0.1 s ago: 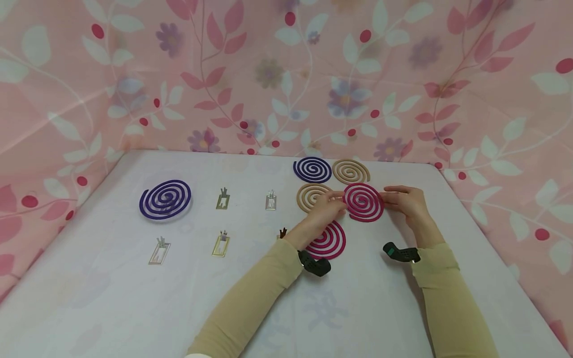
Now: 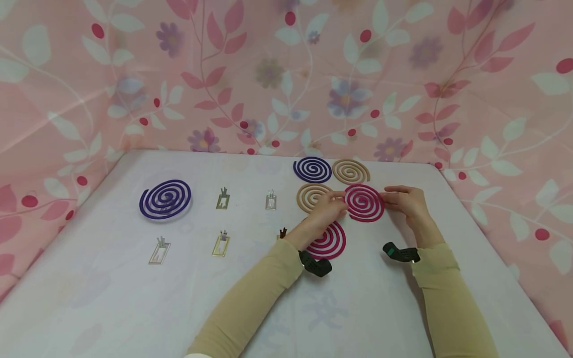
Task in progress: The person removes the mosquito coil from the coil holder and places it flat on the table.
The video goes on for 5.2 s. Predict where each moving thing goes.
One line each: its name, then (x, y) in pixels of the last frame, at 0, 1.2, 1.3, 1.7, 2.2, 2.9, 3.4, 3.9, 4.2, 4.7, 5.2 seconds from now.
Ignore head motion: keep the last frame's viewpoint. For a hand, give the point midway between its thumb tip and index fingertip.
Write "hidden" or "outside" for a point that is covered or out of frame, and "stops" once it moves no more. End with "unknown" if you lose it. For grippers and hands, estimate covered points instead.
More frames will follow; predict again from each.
left hand: (346, 200) (348, 203) (348, 203) (347, 199) (334, 180) (319, 172) (297, 183) (272, 194) (256, 191) (217, 173) (164, 165)
right hand: (384, 190) (381, 188) (381, 188) (383, 188) (385, 180) (368, 173) (344, 177) (331, 182) (324, 185) (285, 180) (248, 172)

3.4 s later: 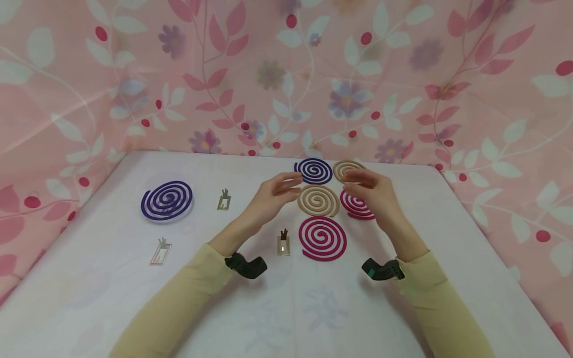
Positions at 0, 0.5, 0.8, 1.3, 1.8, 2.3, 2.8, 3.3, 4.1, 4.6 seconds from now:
left hand: (298, 184) (273, 195) (258, 192) (218, 175) (166, 166) (137, 173) (128, 184) (133, 190) (138, 190) (138, 189)
right hand: (345, 178) (333, 184) (325, 186) (286, 181) (250, 173) (219, 175) (200, 183) (194, 194) (188, 204) (188, 202)

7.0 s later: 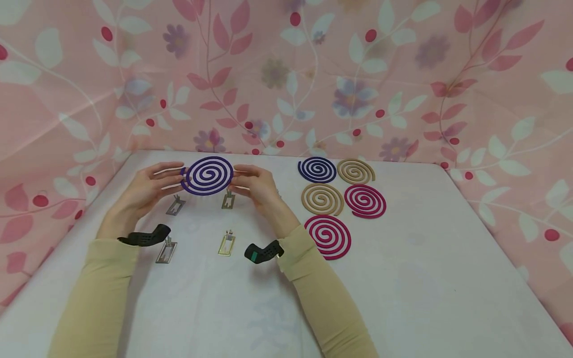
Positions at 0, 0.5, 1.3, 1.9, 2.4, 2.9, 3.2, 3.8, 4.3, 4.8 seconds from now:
purple mosquito coil: (208, 176) (216, 174) (219, 172) (229, 172) (240, 175) (247, 177) (253, 181) (272, 189) (284, 194) (294, 202)
left hand: (180, 170) (188, 168) (192, 166) (200, 166) (212, 169) (220, 171) (226, 174) (245, 183) (256, 189) (267, 195)
right hand: (230, 172) (237, 170) (242, 168) (251, 168) (262, 171) (271, 175) (276, 177) (296, 185) (307, 192) (319, 198)

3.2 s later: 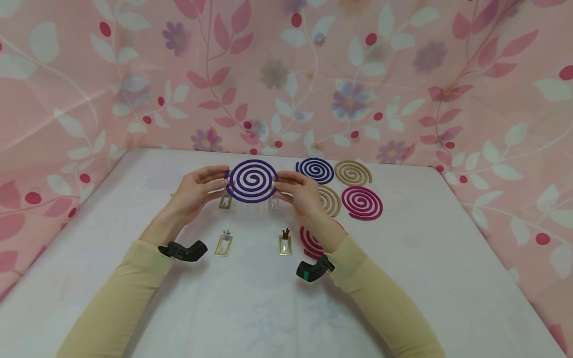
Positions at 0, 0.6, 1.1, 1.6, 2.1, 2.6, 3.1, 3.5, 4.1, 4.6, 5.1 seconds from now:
purple mosquito coil: (252, 181) (270, 189) (282, 195) (293, 203) (307, 210) (324, 219) (340, 219) (352, 219) (361, 225) (369, 232) (372, 236)
left hand: (224, 174) (243, 184) (255, 189) (266, 196) (280, 202) (298, 207) (313, 210) (323, 210) (335, 220) (344, 229) (348, 233)
right hand: (275, 178) (295, 186) (305, 193) (318, 200) (332, 207) (348, 215) (362, 213) (373, 212) (380, 217) (388, 218) (393, 219)

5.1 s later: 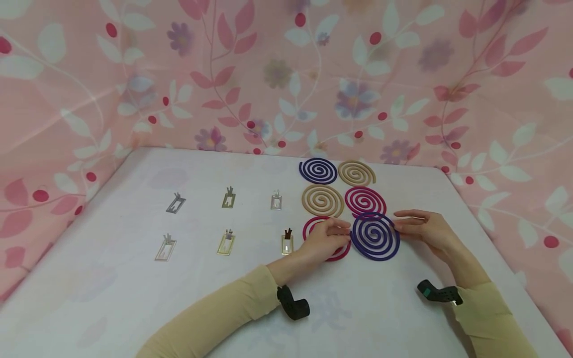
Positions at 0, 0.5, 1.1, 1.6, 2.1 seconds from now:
left hand: (350, 234) (355, 238) (358, 244) (361, 246) (364, 250)

